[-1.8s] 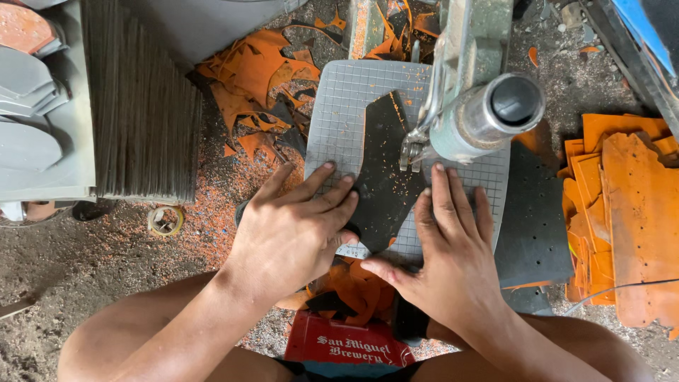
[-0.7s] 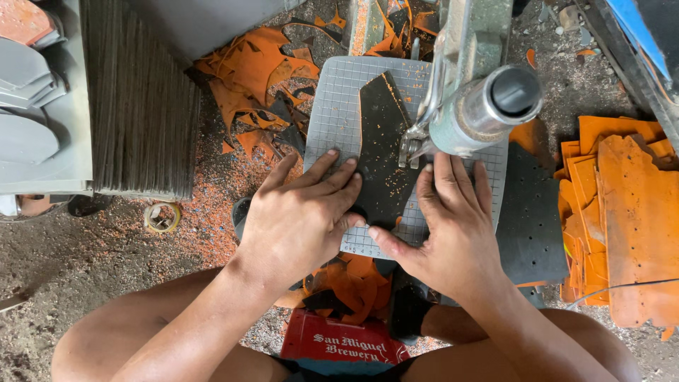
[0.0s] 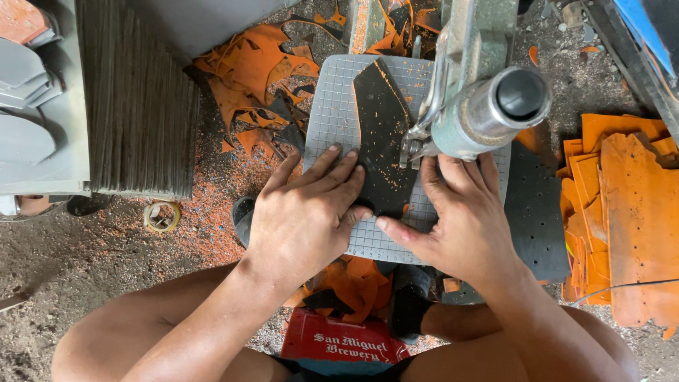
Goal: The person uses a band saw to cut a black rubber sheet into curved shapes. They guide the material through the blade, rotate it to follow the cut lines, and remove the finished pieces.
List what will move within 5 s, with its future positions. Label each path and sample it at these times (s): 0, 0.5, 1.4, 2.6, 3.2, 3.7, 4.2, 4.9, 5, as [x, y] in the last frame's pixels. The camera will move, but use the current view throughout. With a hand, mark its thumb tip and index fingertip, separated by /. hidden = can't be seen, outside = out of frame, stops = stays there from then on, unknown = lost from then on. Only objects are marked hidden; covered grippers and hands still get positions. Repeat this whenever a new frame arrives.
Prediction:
small curved black rubber piece: [383, 143] [382, 136] [377, 125] [358, 125] [358, 126] [368, 140] [367, 145] [364, 146] [362, 151]
left hand: [366, 212]/[358, 170] [367, 204]/[360, 162] [372, 192]/[360, 166] [391, 187]/[364, 172] [384, 196]/[356, 172] [341, 168]/[363, 98] [345, 176]/[342, 105] [354, 181]/[327, 114] [356, 186]/[322, 118]
right hand: [383, 225]/[429, 160] [387, 218]/[428, 158] [393, 204]/[429, 158] [412, 182]/[427, 150] [437, 177]/[447, 140] [385, 233]/[407, 218] [374, 241]/[392, 208] [373, 220]/[405, 189] [377, 217]/[407, 188]

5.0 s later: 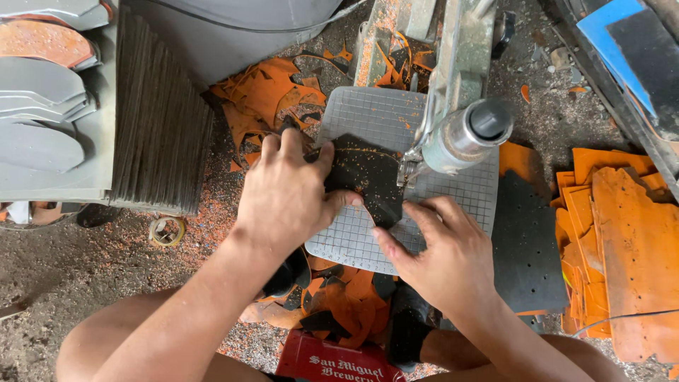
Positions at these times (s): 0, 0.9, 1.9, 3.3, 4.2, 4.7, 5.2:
small curved black rubber piece: [364, 172] [378, 194] [382, 176] [359, 140] hidden hidden hidden
large black rubber sheet with holes: [525, 244] [525, 244] [525, 244] [525, 244] [525, 244] [525, 244] [542, 231]
left hand: [357, 205]/[328, 141] [373, 229]/[332, 202] [378, 211]/[346, 177] [320, 159]/[304, 170] [266, 217]/[261, 238] [366, 280]/[353, 258] [442, 273]/[423, 257]
right hand: [376, 235]/[405, 208] [416, 239]/[422, 202] [423, 214]/[432, 185] [334, 266]/[344, 203] [583, 278]/[584, 262] [455, 284]/[449, 303] [456, 280]/[445, 277]

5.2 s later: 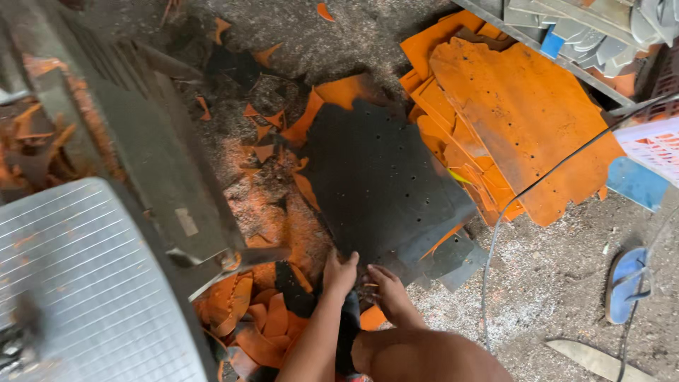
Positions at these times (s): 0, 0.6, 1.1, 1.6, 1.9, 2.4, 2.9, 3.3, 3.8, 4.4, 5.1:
large black rubber sheet with holes: [380, 183] [391, 200] [358, 268] outside outside outside outside outside outside outside outside
left hand: [359, 244]/[339, 236] [381, 238]/[374, 243] outside/[279, 339] outside outside outside outside outside outside outside outside
right hand: [365, 252]/[358, 252] [421, 216]/[358, 224] [509, 115]/[499, 126] [357, 141]/[370, 154] [326, 148]/[331, 131] [310, 174]/[307, 134] [315, 186]/[312, 146] [308, 191]/[305, 149] [321, 219]/[311, 170] [305, 188]/[293, 144] [292, 147]/[276, 110]

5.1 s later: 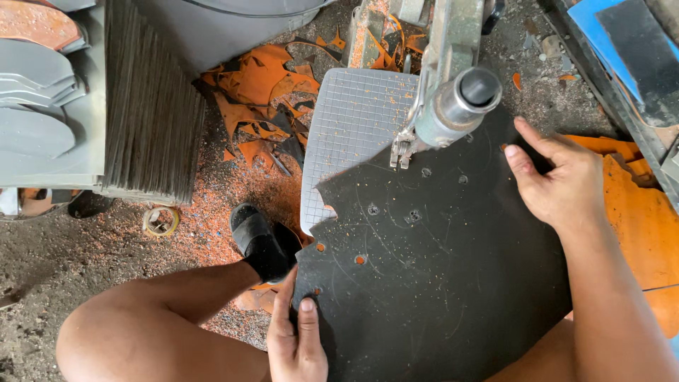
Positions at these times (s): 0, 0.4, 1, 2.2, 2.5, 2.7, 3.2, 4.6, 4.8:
large black rubber sheet with holes: [435, 249] [436, 244] [436, 240] [405, 242] [402, 237] [400, 231] [402, 221] [393, 202] [394, 199]
left hand: [306, 297]/[301, 266] [311, 295]/[307, 265] [308, 282]/[300, 253] [358, 326]/[368, 287] [354, 321]/[372, 280] [348, 311]/[369, 274] [353, 298]/[372, 261] [340, 269]/[356, 239] [341, 263]/[357, 235]
right hand: [510, 151]/[521, 122] [512, 143]/[523, 118] [515, 138]/[526, 114] [519, 195]/[518, 201] [519, 193]/[519, 207] [519, 193]/[516, 204] [520, 178]/[514, 183] [523, 178]/[516, 195] [525, 176]/[516, 193]

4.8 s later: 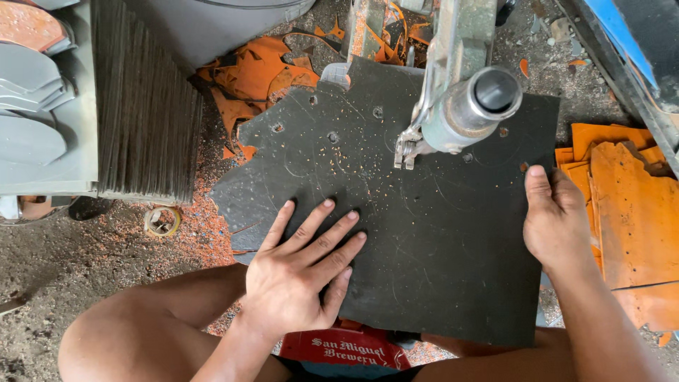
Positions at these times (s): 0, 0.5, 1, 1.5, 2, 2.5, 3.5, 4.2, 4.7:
large black rubber sheet with holes: [398, 197] [400, 189] [401, 181] [401, 171] [401, 163] [402, 159] [404, 135] [407, 113] [412, 98]
left hand: [345, 266]/[360, 237] [344, 257]/[360, 231] [343, 245]/[361, 220] [341, 231]/[360, 208] [349, 230]/[364, 203] [374, 290]/[351, 189] [375, 262]/[368, 156] [372, 235]/[374, 130] [367, 224]/[382, 114]
right hand: [534, 170]/[525, 187] [538, 161]/[526, 173] [541, 154]/[529, 169] [545, 150]/[532, 168] [544, 130]/[531, 146] [425, 305]/[446, 225] [417, 283]/[446, 207] [425, 245]/[439, 208] [423, 233]/[441, 200]

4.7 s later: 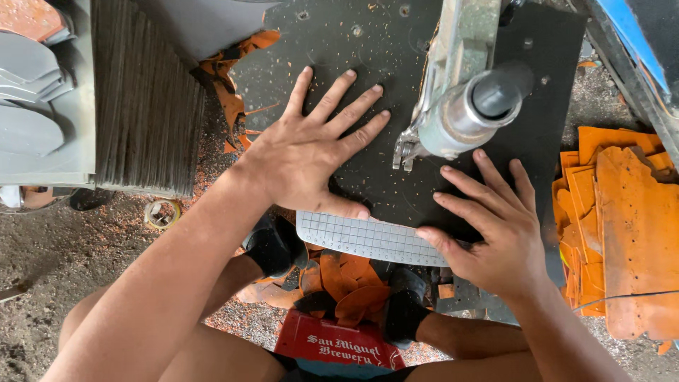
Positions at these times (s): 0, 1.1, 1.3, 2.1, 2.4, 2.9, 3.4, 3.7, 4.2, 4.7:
large black rubber sheet with holes: [414, 98] [430, 81] [432, 76] [467, 68] [480, 67] [507, 73] [516, 76] [486, 57] [463, 36] [462, 20]
left hand: [365, 224]/[383, 113] [356, 204]/[382, 104] [358, 198]/[384, 101] [359, 162]/[388, 82] [360, 153]/[393, 76] [367, 134]/[405, 62] [371, 122]/[401, 56] [359, 127]/[373, 55] [353, 121]/[357, 51] [350, 117]/[349, 44]
right hand: [422, 235]/[441, 202] [413, 221]/[436, 196] [413, 218]/[437, 194] [443, 247]/[447, 203] [433, 243]/[440, 207] [412, 243]/[430, 206] [410, 233]/[430, 197] [436, 221]/[446, 177] [439, 203]/[443, 160] [428, 202]/[437, 156]

